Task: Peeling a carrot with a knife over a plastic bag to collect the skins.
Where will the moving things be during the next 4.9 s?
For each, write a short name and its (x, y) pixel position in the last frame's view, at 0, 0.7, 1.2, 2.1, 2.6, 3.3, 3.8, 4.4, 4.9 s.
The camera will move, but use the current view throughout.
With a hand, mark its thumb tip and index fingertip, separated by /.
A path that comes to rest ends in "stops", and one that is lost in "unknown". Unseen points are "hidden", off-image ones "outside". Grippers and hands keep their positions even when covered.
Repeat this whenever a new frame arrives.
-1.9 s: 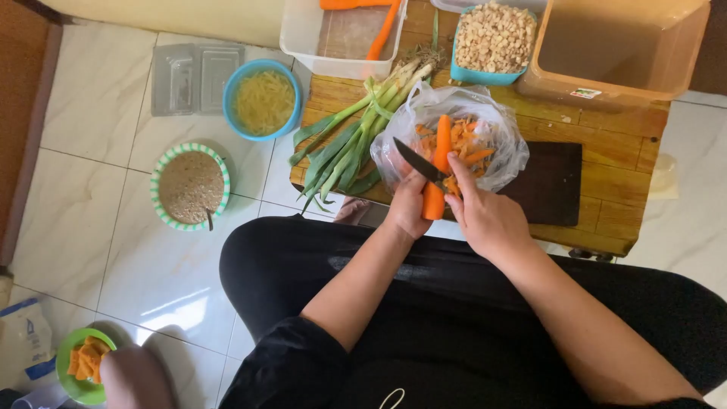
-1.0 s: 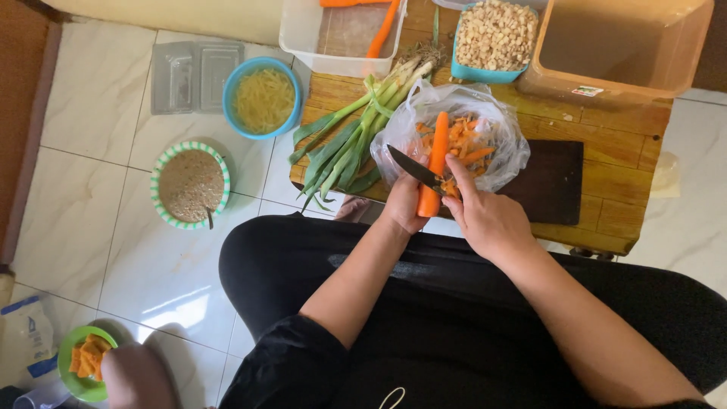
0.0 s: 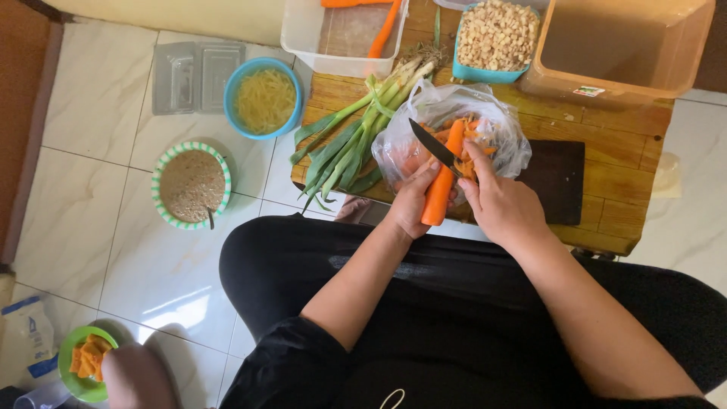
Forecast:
whole orange carrot: (445, 174) (451, 180) (453, 189) (448, 181) (435, 160) (422, 160) (438, 166) (440, 166) (445, 163)
dark-bladed kitchen knife: (445, 157) (458, 147) (461, 140) (453, 151) (418, 202) (419, 207) (422, 195) (427, 192) (431, 184)
left hand: (443, 162)/(452, 148) (445, 168)/(455, 164) (449, 174)/(457, 173) (442, 169)/(452, 163) (423, 161)/(433, 152) (409, 153)/(426, 154) (431, 159)/(431, 156) (430, 160)/(438, 156) (435, 157)/(448, 159)
right hand: (461, 181)/(468, 147) (467, 169)/(474, 129) (472, 163)/(478, 132) (463, 172)/(465, 136) (433, 215)/(433, 166) (437, 225)/(434, 181) (436, 215)/(448, 194) (441, 211)/(449, 184) (446, 200)/(454, 174)

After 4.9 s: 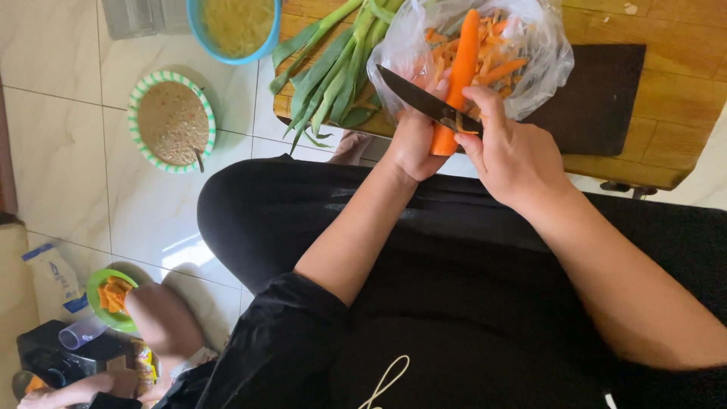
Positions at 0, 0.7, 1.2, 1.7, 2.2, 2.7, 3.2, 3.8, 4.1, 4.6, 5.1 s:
whole orange carrot: (460, 83) (464, 88) (446, 79) (454, 80) (457, 87) (461, 92) (464, 97) (467, 95) (477, 105) stops
dark-bladed kitchen knife: (441, 112) (459, 85) (443, 110) (446, 108) (456, 92) (459, 86) (462, 82) (473, 70) (494, 49) (477, 65) (482, 63)
left hand: (447, 75)/(463, 76) (451, 80)/(465, 84) (445, 79)/(461, 73) (447, 83)/(467, 73) (446, 72)/(469, 66) (447, 75)/(464, 78) (452, 85)/(468, 88) (455, 86)/(472, 90) (465, 96)/(481, 101) (460, 91)/(474, 96) (461, 92)/(473, 96)
right hand: (459, 132)/(471, 97) (476, 117)/(477, 85) (468, 141)/(466, 87) (467, 137)/(468, 79) (475, 123)/(481, 61) (477, 117)/(487, 58) (483, 115)/(492, 60) (489, 102)/(498, 49) (505, 86)/(520, 29) (492, 98)/(506, 33) (496, 97)/(510, 30)

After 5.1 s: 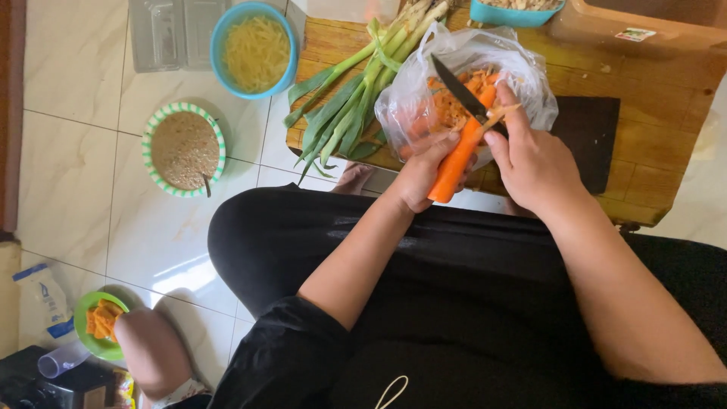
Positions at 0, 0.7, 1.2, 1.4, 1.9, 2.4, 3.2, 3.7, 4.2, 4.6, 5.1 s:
whole orange carrot: (467, 143) (470, 146) (473, 156) (470, 150) (467, 151) (451, 130) (435, 131) (443, 137) (430, 125) (445, 132) (448, 132)
dark-bladed kitchen knife: (476, 109) (486, 100) (501, 89) (486, 98) (478, 99) (506, 99) (424, 178) (426, 162) (427, 169) (429, 161) (434, 155)
left hand: (458, 133)/(468, 137) (463, 135)/(470, 137) (469, 142)/(477, 143) (465, 138)/(473, 140) (465, 135)/(473, 144) (444, 121)/(459, 119) (419, 116)/(436, 121) (434, 123)/(437, 112) (424, 117)/(422, 102) (441, 119)/(447, 115) (447, 105)/(456, 106)
right hand: (489, 139)/(500, 83) (497, 128)/(500, 93) (509, 115)/(511, 97) (494, 125)/(501, 95) (494, 130)/(499, 92) (511, 118)/(513, 92) (450, 202)/(448, 155) (445, 188)/(449, 158) (450, 191)/(448, 154) (446, 185)/(453, 162) (455, 179)/(453, 147)

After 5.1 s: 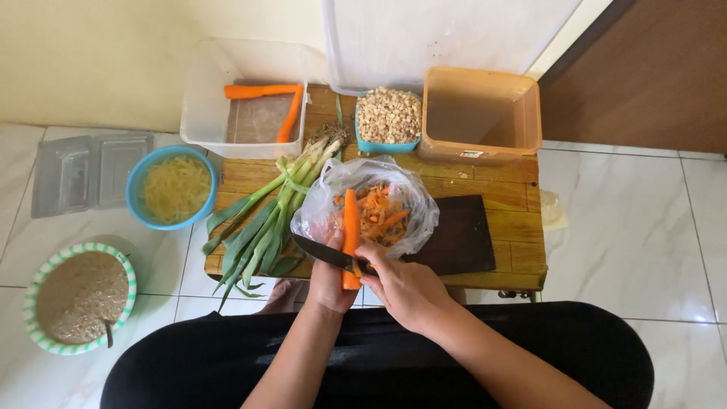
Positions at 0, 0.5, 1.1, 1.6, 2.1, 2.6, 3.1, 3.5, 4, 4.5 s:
whole orange carrot: (351, 239) (348, 237) (350, 238) (348, 236) (351, 238) (356, 243) (356, 241) (357, 242) (364, 244) (364, 245)
dark-bladed kitchen knife: (342, 260) (351, 248) (352, 247) (344, 263) (347, 256) (353, 239) (354, 240) (354, 237) (359, 233) (364, 229)
left hand: (344, 217)/(354, 216) (340, 224)/(350, 213) (342, 225)/(351, 216) (343, 222)/(350, 214) (344, 223)/(358, 222) (353, 229)/(365, 225) (352, 228)/(366, 221) (349, 228)/(362, 218) (355, 232)/(366, 227) (357, 228)/(370, 220)
right hand: (364, 278)/(357, 251) (371, 269)/(364, 240) (370, 273)/(364, 241) (369, 279)/(357, 240) (369, 276)/(361, 239) (373, 263)/(364, 232) (374, 261)/(365, 228) (376, 259)/(369, 226) (377, 253)/(375, 221) (378, 250)/(376, 219)

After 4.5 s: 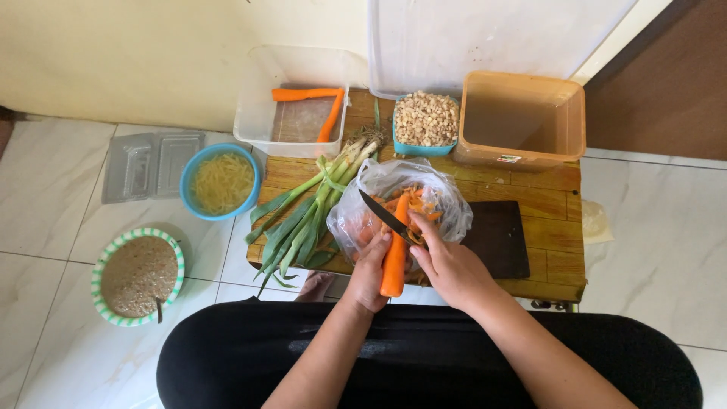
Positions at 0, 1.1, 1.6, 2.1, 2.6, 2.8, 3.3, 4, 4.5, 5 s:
whole orange carrot: (398, 244) (408, 258) (400, 248) (407, 257) (414, 264) (413, 258) (383, 230) (384, 191) (379, 189) (383, 199)
dark-bladed kitchen knife: (399, 227) (421, 208) (407, 222) (416, 211) (433, 202) (431, 205) (443, 214) (398, 242) (384, 237) (383, 224)
left hand: (391, 227)/(404, 220) (400, 245)/(410, 228) (393, 238)/(402, 219) (403, 241)/(412, 226) (413, 253)/(421, 234) (415, 248)/(419, 231) (370, 209)/(391, 211) (371, 179)/(392, 187) (367, 175)/(392, 169) (373, 186)/(392, 179)
right hand: (412, 249)/(411, 218) (427, 228)/(427, 209) (420, 242)/(418, 199) (428, 231)/(425, 202) (437, 217)/(436, 206) (431, 222)/(431, 208) (444, 234)/(445, 190) (423, 270)/(412, 215) (406, 260)/(396, 211) (402, 248)/(402, 211)

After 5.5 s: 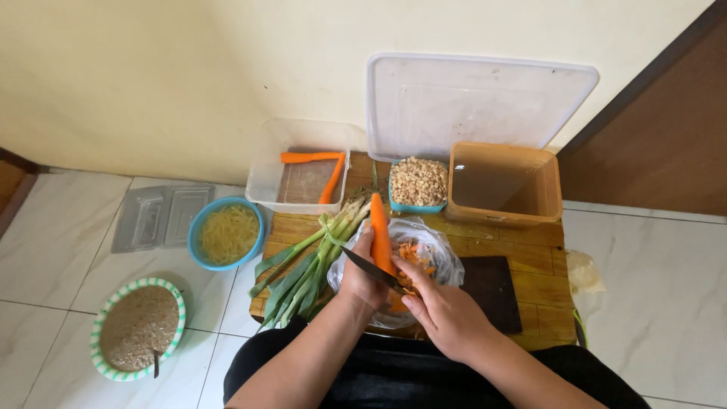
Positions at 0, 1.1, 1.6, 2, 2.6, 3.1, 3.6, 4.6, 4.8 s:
whole orange carrot: (382, 241) (386, 244) (389, 242) (392, 250) (397, 254) (393, 249) (390, 250) (399, 263) (389, 255)
dark-bladed kitchen knife: (386, 278) (386, 271) (387, 272) (393, 267) (400, 256) (391, 270) (386, 271) (400, 249) (392, 260)
left hand: (368, 228)/(390, 220) (372, 231)/(394, 239) (377, 231)/(395, 244) (383, 235)/(408, 239) (387, 242)/(403, 245) (380, 236)/(392, 249) (378, 236)/(388, 250) (386, 248)/(401, 253) (378, 232)/(401, 240)
right hand: (407, 298)/(396, 259) (406, 295)/(396, 249) (407, 295)/(400, 253) (415, 286)/(406, 245) (419, 281)/(415, 240) (409, 293)/(404, 251) (410, 294)/(403, 245) (416, 272)/(413, 239) (412, 283)/(408, 238)

